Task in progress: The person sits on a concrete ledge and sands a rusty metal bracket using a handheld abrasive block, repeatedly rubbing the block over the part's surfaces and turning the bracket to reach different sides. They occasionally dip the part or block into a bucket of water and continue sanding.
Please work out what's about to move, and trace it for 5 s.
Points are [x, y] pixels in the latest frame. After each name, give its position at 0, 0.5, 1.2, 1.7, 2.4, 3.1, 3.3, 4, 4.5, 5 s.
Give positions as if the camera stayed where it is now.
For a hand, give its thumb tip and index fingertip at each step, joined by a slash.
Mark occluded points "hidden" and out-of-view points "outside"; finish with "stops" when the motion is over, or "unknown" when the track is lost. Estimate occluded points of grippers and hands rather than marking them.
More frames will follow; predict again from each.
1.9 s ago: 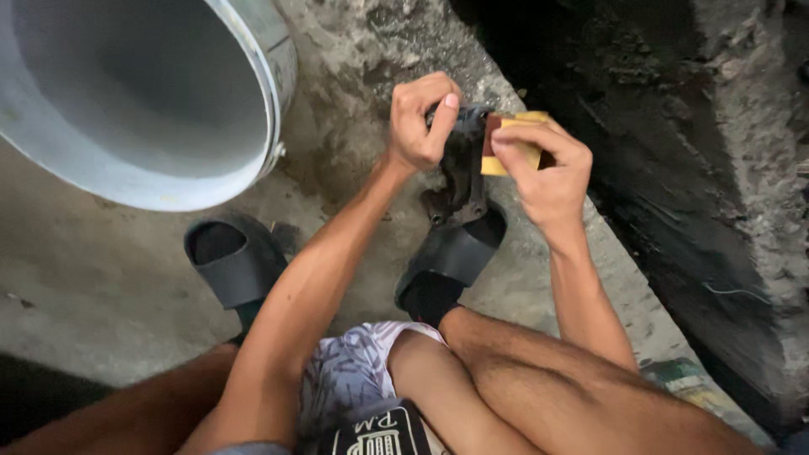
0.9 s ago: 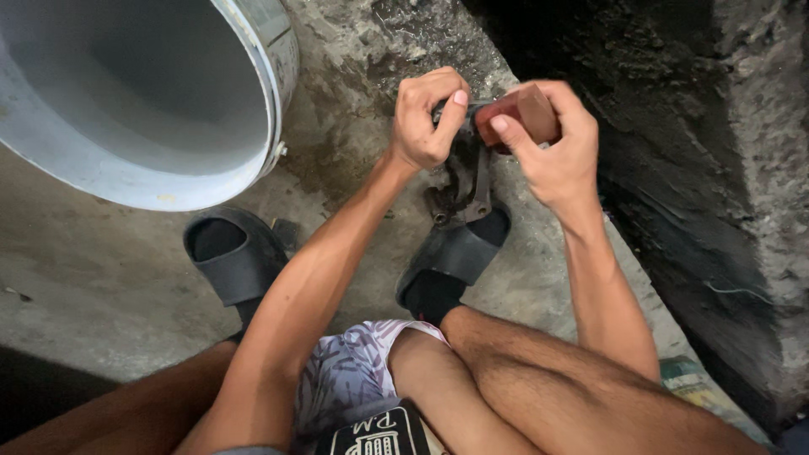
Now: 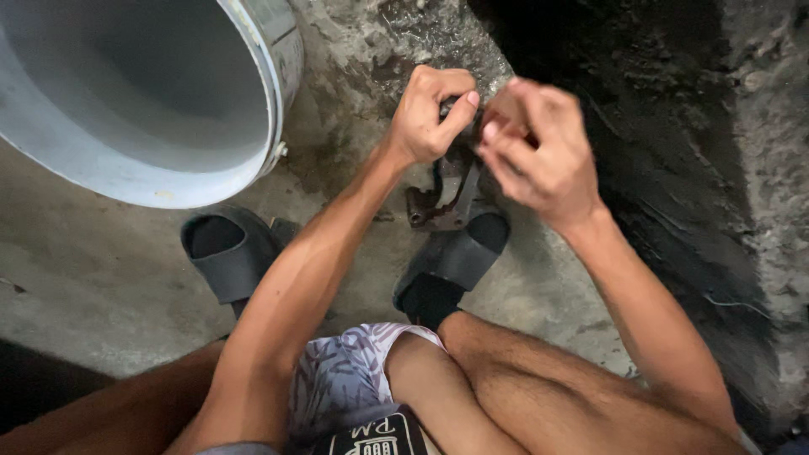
yellow sanding block with sandpaper: [506, 116] [514, 108] [522, 107] [533, 88] [503, 126] [533, 106] [536, 121] [503, 133] [545, 167] [512, 172]
right hand: [482, 147]/[492, 130] [478, 145]/[489, 134] [478, 142]/[488, 134] [505, 130]/[515, 131] [473, 152]/[481, 142] [504, 134]/[519, 133] [504, 132]/[535, 100] [476, 164]/[485, 140] [561, 156]/[531, 141] [503, 169]/[509, 140]

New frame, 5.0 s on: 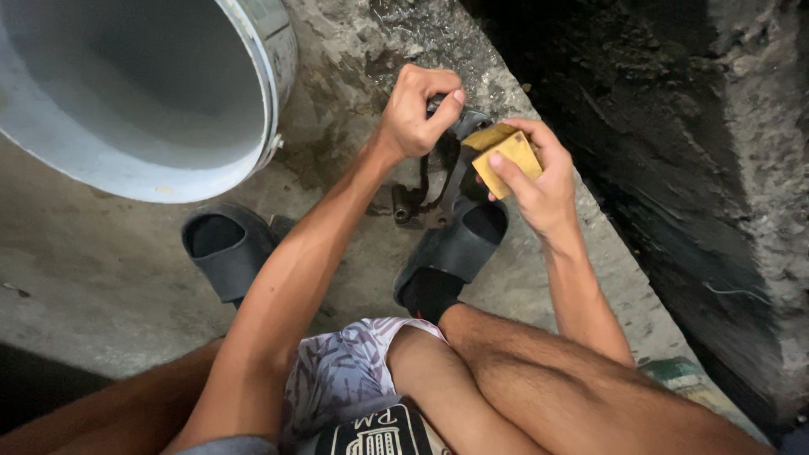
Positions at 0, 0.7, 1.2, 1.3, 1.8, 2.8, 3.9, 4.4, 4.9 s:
rusty metal bracket: [437, 167] [431, 151] [419, 173] stops
yellow sanding block with sandpaper: [504, 161] [497, 154] [505, 139] [514, 131] [518, 108] [557, 40] [569, 48] [562, 35] [546, 12]
left hand: [461, 96]/[443, 104] [436, 92]/[443, 96] [497, 112]/[499, 83] [520, 117]/[524, 67] [515, 83]/[529, 61] [502, 31]/[523, 10] [531, 34]/[523, 33] [530, 31]/outside [513, 31]/outside
right hand: [495, 158]/[501, 128] [506, 153]/[525, 116] [514, 132]/[533, 84] [517, 127]/[539, 75] [535, 91]/[562, 44] [560, 45]/[580, 19] [555, 49]/[582, 11] [634, 7]/outside [533, 38]/outside

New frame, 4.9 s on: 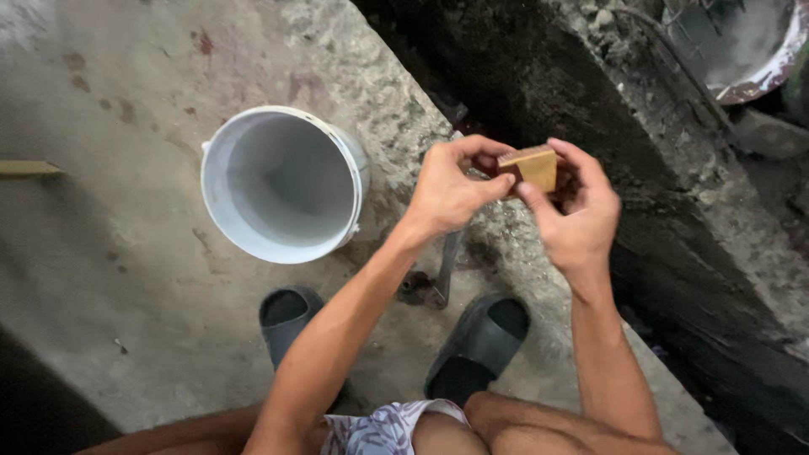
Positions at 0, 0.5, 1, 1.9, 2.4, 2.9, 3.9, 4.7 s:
rusty metal bracket: [442, 253] [442, 253] [442, 253] [442, 253] [442, 253] [442, 253] [467, 263] [467, 264]
yellow sanding block with sandpaper: [530, 169] [528, 181] [531, 188] [557, 194] [547, 198] [524, 205] [506, 232] [500, 227]
left hand: [509, 179]/[513, 152] [506, 178]/[518, 151] [521, 203]/[534, 158] [493, 204]/[521, 179] [525, 206]/[524, 170] [499, 199]/[503, 186] [474, 261]/[471, 212] [473, 258]/[478, 210]
right hand: [524, 184]/[555, 139] [562, 184]/[540, 164] [572, 172]/[555, 179] [561, 186]/[558, 174] [553, 190]/[556, 179] [500, 218]/[528, 186] [493, 236]/[518, 209] [486, 235]/[505, 208]

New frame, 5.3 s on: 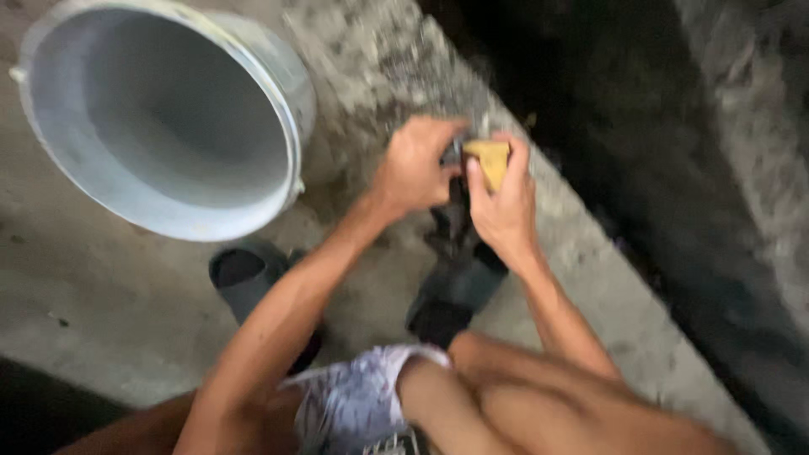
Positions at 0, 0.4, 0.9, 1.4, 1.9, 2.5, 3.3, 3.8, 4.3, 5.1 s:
rusty metal bracket: [453, 200] [463, 187] [468, 189] [468, 191] [470, 195] [472, 195] [486, 200] [481, 219] [481, 219] [462, 190]
yellow sanding block with sandpaper: [487, 162] [494, 139] [491, 149] [487, 157] [484, 131] [486, 131] [510, 160] [516, 161] [514, 182] [483, 156]
left hand: [462, 167]/[467, 121] [464, 156]/[464, 132] [468, 148]/[458, 142] [466, 152]/[457, 141] [464, 148]/[457, 140] [460, 143]/[455, 142] [476, 173]/[487, 142] [507, 168]/[499, 153] [514, 158]/[507, 149] [448, 124]/[443, 132]
right hand: [477, 152]/[503, 122] [481, 143]/[503, 116] [479, 140]/[500, 115] [480, 153]/[495, 121] [479, 143]/[497, 113] [478, 146]/[492, 120] [501, 156]/[510, 139] [512, 198]/[560, 162] [490, 190]/[524, 169] [474, 160]/[484, 135]

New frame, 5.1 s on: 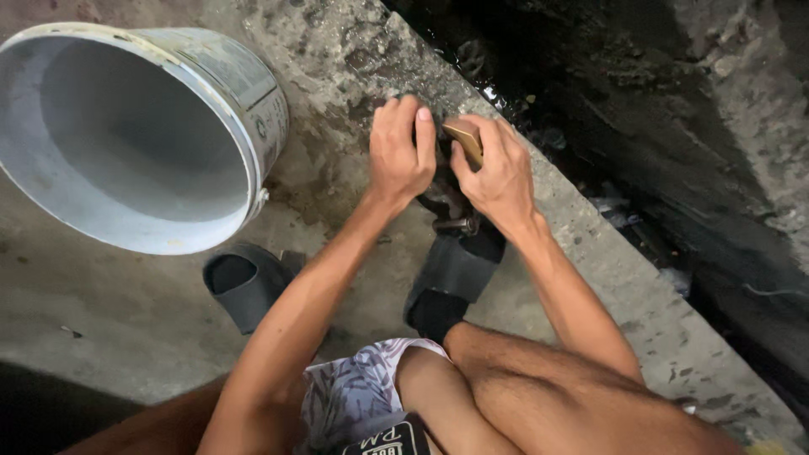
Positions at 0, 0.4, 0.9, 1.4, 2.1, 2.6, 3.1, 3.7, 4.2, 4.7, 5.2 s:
yellow sanding block with sandpaper: [464, 140] [462, 133] [469, 138] [476, 150] [465, 143] [450, 104] [461, 127] [458, 127] [450, 98] [475, 152] [502, 148]
left hand: [425, 109]/[422, 118] [426, 117]/[428, 125] [426, 119]/[427, 125] [423, 119]/[424, 124] [423, 129]/[425, 134] [422, 128]/[423, 134] [421, 126]/[423, 129] [421, 125]/[422, 127] [421, 120]/[421, 128] [425, 114]/[423, 120] [380, 78]/[348, 83]
right hand: [456, 144]/[463, 118] [452, 134]/[463, 105] [457, 131]/[464, 102] [457, 158]/[464, 126] [456, 141]/[465, 111] [449, 121]/[462, 87] [452, 118]/[464, 79] [450, 113]/[469, 78] [448, 112]/[466, 77] [465, 144]/[479, 114] [486, 148]/[500, 122]

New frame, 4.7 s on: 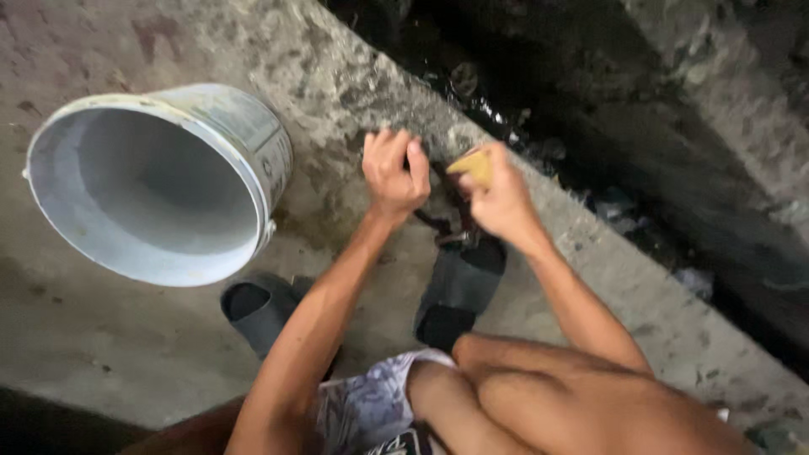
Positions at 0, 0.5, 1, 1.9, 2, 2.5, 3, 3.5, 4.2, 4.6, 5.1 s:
rusty metal bracket: [441, 195] [432, 197] [432, 197] [419, 195] [384, 192] [136, 182] [231, 158] [219, 108] [214, 122] [112, 177] outside
yellow sanding block with sandpaper: [470, 168] [496, 163] [476, 178] [524, 148] [531, 142] [520, 96] hidden hidden hidden outside outside
left hand: [420, 137]/[419, 143] [373, 113]/[346, 119] [166, 159]/[152, 145] [388, 178]/[377, 145] [330, 174]/[320, 139] [61, 137]/[33, 98] [199, 142]/[191, 104] [218, 152]/[197, 98] [212, 148]/[196, 121] [107, 195]/[83, 161] outside
right hand: [461, 161]/[470, 134] [481, 164]/[492, 139] [466, 176]/[473, 151] [505, 145]/[523, 118] [510, 140]/[529, 112] [491, 128]/[496, 74] [294, 169]/[262, 162] [248, 168]/[256, 163] [288, 163]/[243, 156] [198, 24]/outside outside

